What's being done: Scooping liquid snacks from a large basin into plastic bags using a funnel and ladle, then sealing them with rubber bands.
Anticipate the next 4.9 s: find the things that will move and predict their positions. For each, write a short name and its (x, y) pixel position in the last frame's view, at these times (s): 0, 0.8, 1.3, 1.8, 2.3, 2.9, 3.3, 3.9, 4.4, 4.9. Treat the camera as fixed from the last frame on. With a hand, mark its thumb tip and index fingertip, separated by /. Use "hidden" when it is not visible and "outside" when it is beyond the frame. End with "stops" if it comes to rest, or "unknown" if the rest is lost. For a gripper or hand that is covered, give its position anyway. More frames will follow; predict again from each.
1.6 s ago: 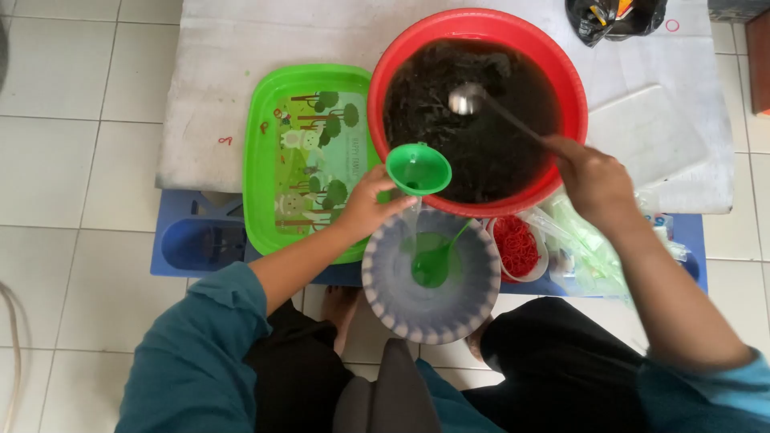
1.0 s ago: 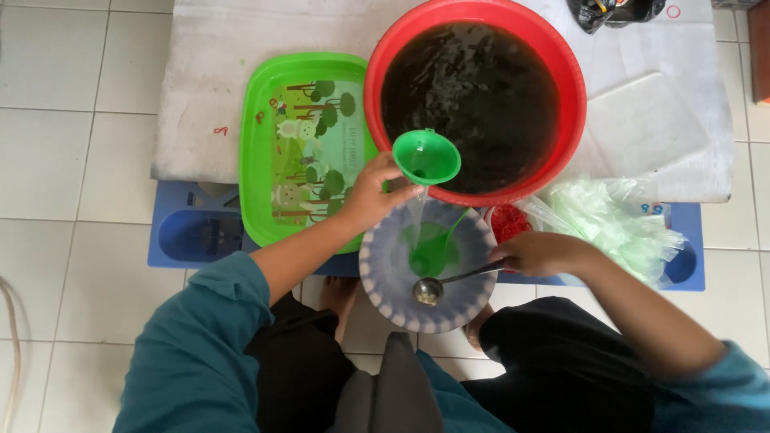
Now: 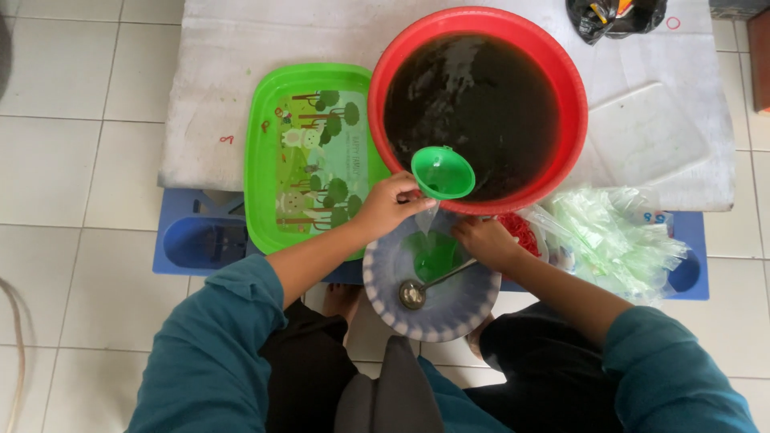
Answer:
green plastic funnel: (443, 173) (432, 161) (437, 171) (436, 171) (437, 183) stops
green plastic ladle: (440, 255) (511, 153) (497, 152) (489, 130) (462, 144) (499, 145) (490, 149) (470, 134) (462, 139) (498, 150)
right hand: (466, 235)/(455, 230) (561, 168)/(561, 163) (539, 169)/(540, 164) (547, 156)/(544, 149) (529, 151)/(527, 150) (543, 163)/(546, 159) (535, 170)/(536, 163) (538, 152)/(530, 147) (532, 150)/(522, 149) (543, 160)/(547, 166)

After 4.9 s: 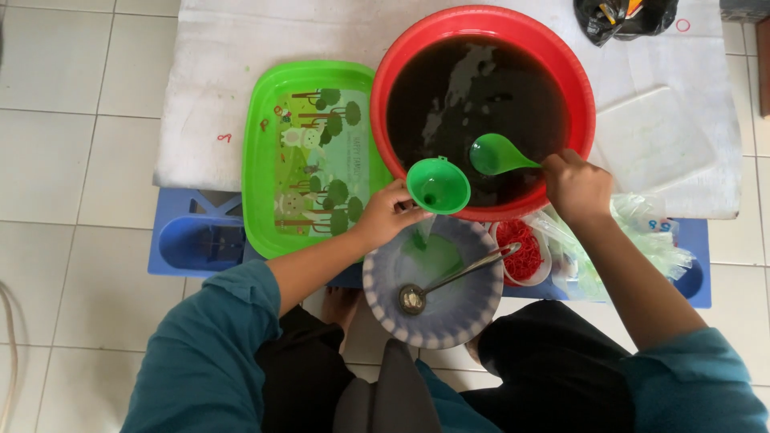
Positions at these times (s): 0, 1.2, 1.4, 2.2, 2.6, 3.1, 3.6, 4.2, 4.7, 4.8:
green plastic ladle: (505, 156) (468, 165) (473, 149) (494, 159) (482, 145) (474, 155) (503, 160) (491, 139) (479, 152) (493, 136)
right hand: (550, 165)/(553, 172) (536, 166)/(529, 166) (543, 158)/(533, 159) (539, 182)/(540, 174) (547, 162)/(544, 155) (547, 157)/(542, 162) (545, 177)/(548, 172) (552, 153)/(547, 147) (556, 149)/(552, 150) (558, 146)/(552, 142)

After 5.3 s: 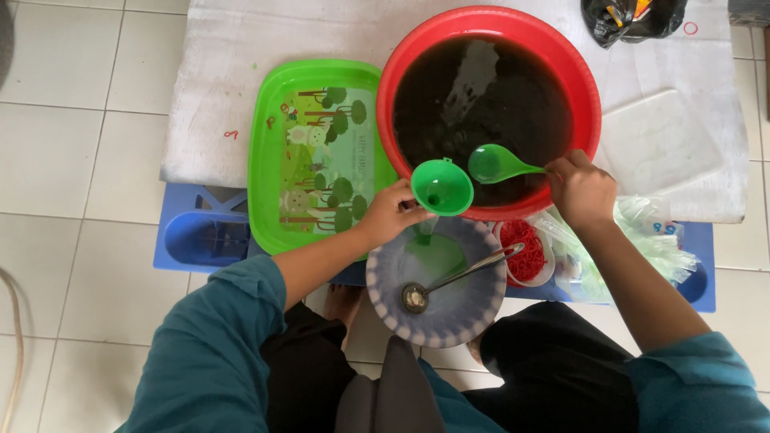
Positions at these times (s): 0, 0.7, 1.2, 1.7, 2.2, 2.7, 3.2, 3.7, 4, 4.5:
green plastic ladle: (503, 165) (478, 164) (494, 132) (491, 166) (486, 144) (478, 159) (510, 166) (497, 161) (493, 148) (501, 140)
right hand: (549, 175)/(553, 171) (559, 155)/(551, 158) (546, 165)/(543, 156) (533, 189)/(536, 181) (545, 164)/(541, 156) (552, 157)/(548, 161) (561, 171)/(559, 165) (551, 169)/(548, 163) (561, 152)/(558, 150) (567, 147)/(563, 145)

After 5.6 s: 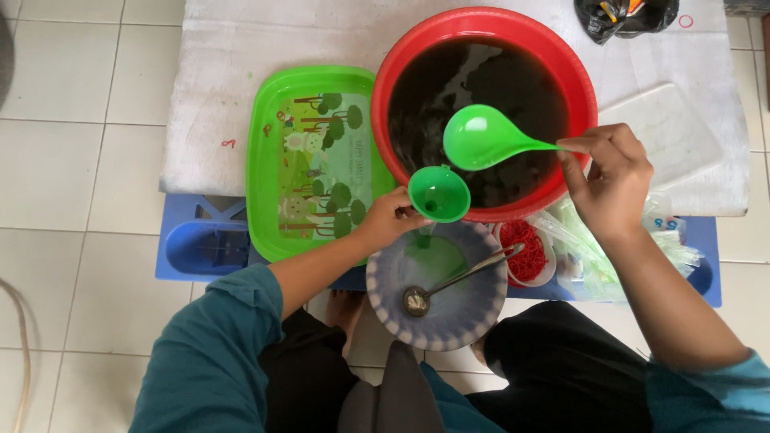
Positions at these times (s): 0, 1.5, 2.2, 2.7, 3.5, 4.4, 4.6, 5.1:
green plastic ladle: (492, 138) (500, 142) (476, 161) (500, 169) (482, 160) (507, 166) (502, 163) (488, 151)
right hand: (564, 145)/(560, 143) (555, 160)/(553, 155) (539, 160)/(537, 155) (547, 167)/(547, 170) (550, 154)/(546, 155) (552, 163)/(553, 167) (551, 170)/(552, 165) (558, 150)/(552, 148)

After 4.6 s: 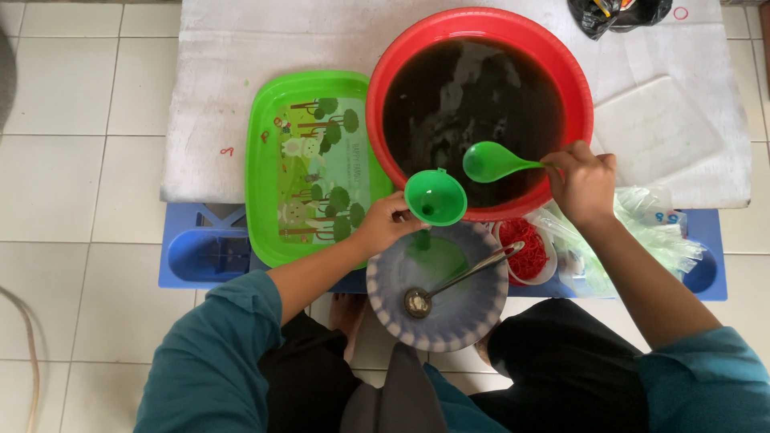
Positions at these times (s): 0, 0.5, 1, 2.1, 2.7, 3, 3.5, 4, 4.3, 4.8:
green plastic funnel: (436, 197) (436, 198) (436, 198) (436, 196) (429, 205) (428, 204) (437, 201) (456, 205) (457, 203) (456, 198)
green plastic ladle: (499, 162) (482, 152) (485, 146) (497, 140) (461, 170) (459, 173) (502, 177) (455, 258) (437, 261) (448, 259)
narrow clear plastic bag: (422, 237) (423, 238) (423, 237) (422, 237) (423, 237) (422, 237) (425, 241) (426, 247) (429, 240) (434, 226)
left hand: (431, 224)/(430, 207) (427, 225)/(431, 213) (427, 225)/(431, 210) (427, 223)/(432, 209) (428, 222)/(431, 213) (427, 221)/(430, 209) (429, 229)/(432, 213) (451, 230)/(448, 216) (449, 224)/(449, 212) (450, 219)/(441, 215)
right hand: (549, 168)/(549, 163) (553, 148)/(547, 146) (556, 146)/(552, 143) (562, 148)/(556, 139) (537, 160)/(527, 161) (542, 160)/(531, 164) (566, 182)/(560, 175) (497, 241)/(494, 240) (467, 262)/(464, 243) (485, 239)/(470, 208)

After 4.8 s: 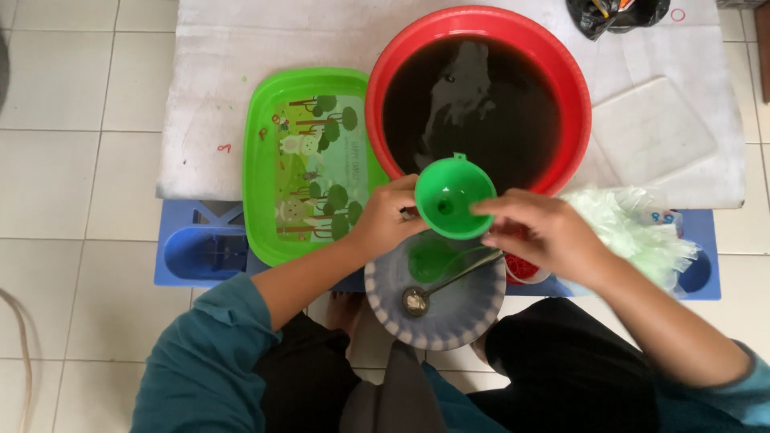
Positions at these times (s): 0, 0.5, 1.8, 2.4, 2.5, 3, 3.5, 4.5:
green plastic funnel: (455, 198) (478, 232) (422, 281) stops
narrow clear plastic bag: (433, 226) (439, 210) (459, 226) (475, 202) (477, 199) (476, 200) (449, 209) (247, 151)
left hand: (449, 219)/(440, 215) (441, 202)/(442, 194) (476, 207)/(482, 189) (468, 179)/(490, 171) (466, 172)/(481, 155) (474, 171)/(482, 160) (458, 199)/(457, 187) (251, 127)/(242, 127)
right hand: (484, 239)/(469, 208) (515, 248)/(499, 236) (479, 213)/(484, 220) (496, 166)/(499, 172) (498, 161)/(501, 167) (498, 159)/(501, 163) (460, 192)/(461, 187) (343, 160)/(337, 154)

